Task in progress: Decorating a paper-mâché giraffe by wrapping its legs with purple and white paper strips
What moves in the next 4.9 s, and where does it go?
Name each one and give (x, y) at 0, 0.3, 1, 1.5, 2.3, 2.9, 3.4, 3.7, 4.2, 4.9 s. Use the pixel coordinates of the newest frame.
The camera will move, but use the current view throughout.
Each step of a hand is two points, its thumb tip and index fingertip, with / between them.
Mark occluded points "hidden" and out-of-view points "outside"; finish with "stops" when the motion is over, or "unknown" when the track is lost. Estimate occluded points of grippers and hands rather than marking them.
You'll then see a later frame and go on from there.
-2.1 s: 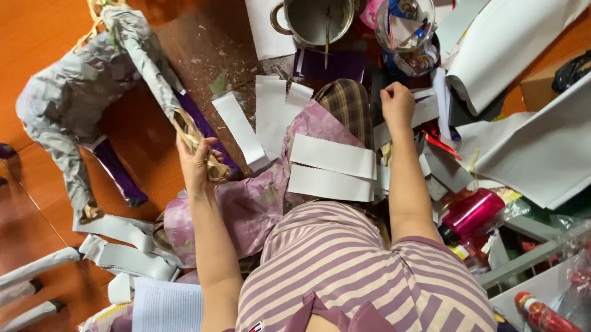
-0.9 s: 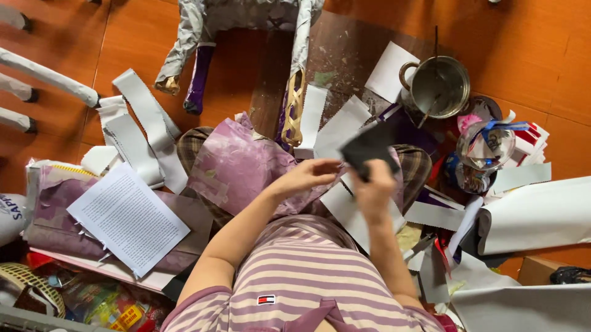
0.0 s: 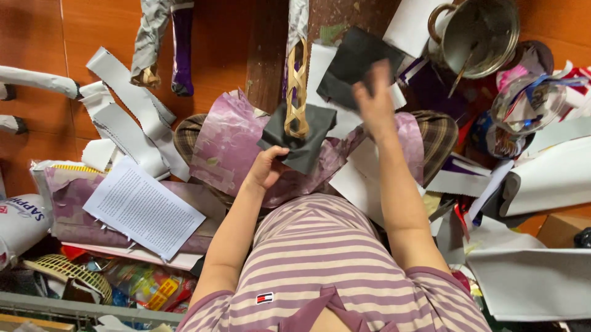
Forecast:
black paper square: (297, 135) (297, 142) (344, 99) (297, 131) (286, 130) (288, 117) (298, 115) (310, 114) (305, 109) (293, 108)
left hand: (284, 151)/(290, 145) (284, 143)/(279, 139) (305, 151)/(302, 131) (275, 129)/(279, 121) (263, 127)/(282, 122) (294, 125)/(286, 116) (299, 95)/(278, 75) (310, 104)/(286, 64) (315, 100)/(292, 72) (310, 103)/(293, 75)
right hand: (358, 88)/(378, 64) (315, 133)/(320, 125) (336, 122)/(337, 129) (326, 125)/(333, 102) (313, 144)/(308, 139) (304, 113)/(307, 113) (299, 105)/(302, 100) (336, 88)/(328, 83) (307, 113)/(315, 107) (305, 114)/(301, 87)

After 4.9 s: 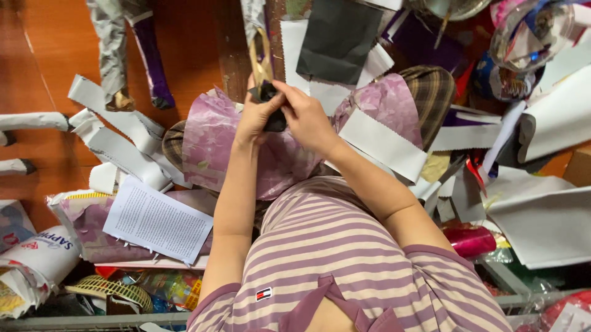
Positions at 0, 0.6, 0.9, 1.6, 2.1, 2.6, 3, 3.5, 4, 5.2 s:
paper-mâché giraffe: (253, 17) outside outside outside outside (267, 4) (267, 4) (267, 4) (268, 5) outside
black paper square: (271, 105) (276, 115) (278, 114) (279, 109) (290, 116) (295, 130) stops
purple and white paper strip: (383, 146) (391, 133) (422, 94) (434, 12) (363, 92) (333, 92) (336, 88) (342, 89) (347, 85) (200, 51)
left hand: (288, 95)/(266, 70) (287, 94)/(273, 78) (288, 94)/(276, 83) (288, 89)/(277, 79) (270, 76)/(273, 66) (275, 106)/(275, 110) (268, 105)/(269, 113) (272, 100)/(269, 99) (311, 108)/(283, 82) (245, 19)/outside
right hand: (283, 109)/(271, 82) (392, 124)/(400, 118) (414, 63)/(413, 63) outside (308, 103)/(290, 90) (295, 127)/(276, 103) (322, 102)/(330, 136) (301, 102)/(307, 111) (310, 104)/(311, 107) (277, 100)/(296, 50)

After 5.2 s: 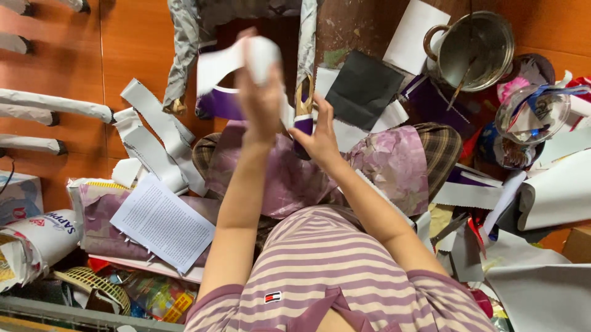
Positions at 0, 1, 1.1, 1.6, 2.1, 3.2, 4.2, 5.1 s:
paper-mâché giraffe: (307, 32) (247, 6) (246, 3) outside outside outside outside outside
purple and white paper strip: (242, 78) (321, 79) (324, 79) (257, 60) (317, 78) (288, 107) (302, 80) (323, 52)
left hand: (278, 63)/(249, 39) (312, 126)/(293, 107) (315, 130)/(295, 107) (271, 41)/(239, 15) (311, 104)/(280, 81) (290, 94)/(246, 67) (306, 96)/(287, 69) (322, 48)/(305, 19)
right hand: (291, 130)/(314, 93) (311, 111)/(301, 109) (284, 105)/(299, 95) (290, 115)/(317, 78) (317, 101)/(320, 102) (293, 78)/(290, 82) (297, 72)/(291, 64) (323, 62)/(318, 82)

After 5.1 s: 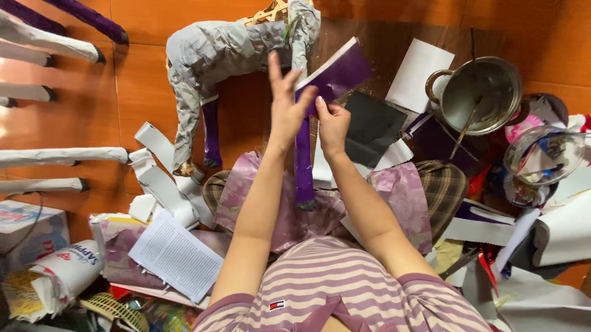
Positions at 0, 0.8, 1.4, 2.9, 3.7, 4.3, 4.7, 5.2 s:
paper-mâché giraffe: (242, 50) (249, 49) (249, 56) (246, 66) (252, 66) (249, 58) (250, 55) (252, 53)
purple and white paper strip: (319, 92) (311, 131) (330, 151) (312, 163) (315, 162) (316, 145) (315, 149) (312, 148)
wooden glue stick: (476, 97) (476, 97) (476, 97) (332, 104) (472, 116) stops
left hand: (316, 89)/(302, 67) (324, 120)/(294, 80) (306, 96)/(287, 64) (303, 118)/(293, 83) (295, 89)/(295, 69) (323, 120)/(297, 98) (320, 117)/(296, 95) (318, 115)/(296, 95)
right hand: (320, 100)/(316, 117) (294, 80)/(296, 84) (409, 116)/(428, 104) (359, 132)/(352, 124) (359, 119)/(359, 119) (322, 78)/(319, 89) (316, 77)/(311, 89) (310, 90)/(305, 84)

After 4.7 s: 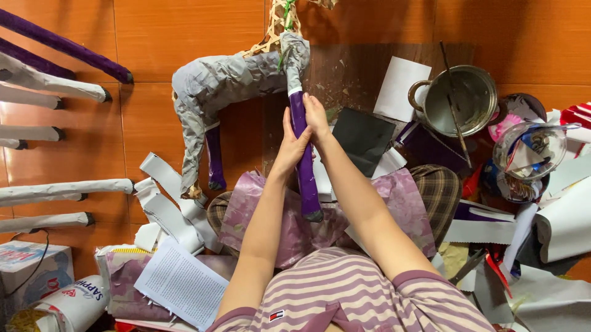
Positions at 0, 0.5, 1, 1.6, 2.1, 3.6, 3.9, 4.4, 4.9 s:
paper-mâché giraffe: (240, 77) (242, 75) (246, 85) (270, 74) (277, 113) (276, 130) stops
black paper square: (361, 140) (361, 140) (361, 140) (361, 140) (351, 146) (341, 132) (327, 138) (310, 155) (330, 161)
purple and white paper strip: (305, 155) (303, 153) (396, 91) stops
left hand: (309, 127)/(285, 110) (307, 126)/(285, 110) (195, 167)/(182, 160) (255, 135)/(252, 123) (285, 165)/(279, 153) (287, 204)/(290, 198) (254, 203)/(254, 198) (224, 236)/(217, 245) (221, 229)/(213, 234)
right hand: (303, 92)/(300, 104) (298, 105)/(294, 100) (327, 158)/(318, 152) (413, 114)/(399, 104) (370, 157)/(368, 155) (357, 147)/(356, 143) (351, 147)/(349, 146) (332, 153)/(333, 153) (349, 156)/(348, 150)

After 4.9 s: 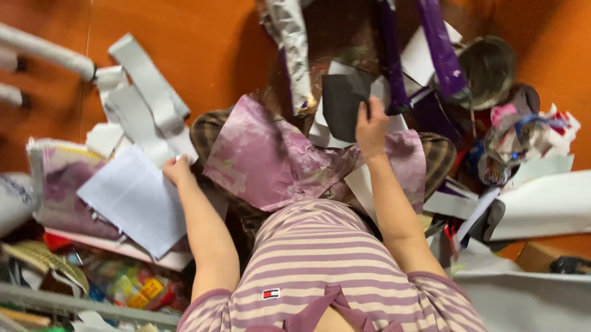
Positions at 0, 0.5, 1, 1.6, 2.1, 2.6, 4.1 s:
black paper square: (347, 105) (357, 115) (350, 132) (341, 120) (320, 103) (313, 112) (305, 120)
white paper square: (421, 55) (421, 55) (421, 55) (429, 41) (330, 109) (315, 132) (295, 116)
left hand: (184, 150)/(172, 153) (284, 143)/(287, 134) (327, 131)/(320, 122) (312, 122)/(318, 123) (310, 116)/(315, 114) (303, 127)/(307, 127) (248, 96)/(273, 93)
right hand: (363, 104)/(363, 98) (346, 120)/(343, 109) (409, 77)/(411, 73) (417, 67)/(415, 72) (325, 131)/(329, 127) (345, 122)/(346, 120) (327, 116)/(333, 112)

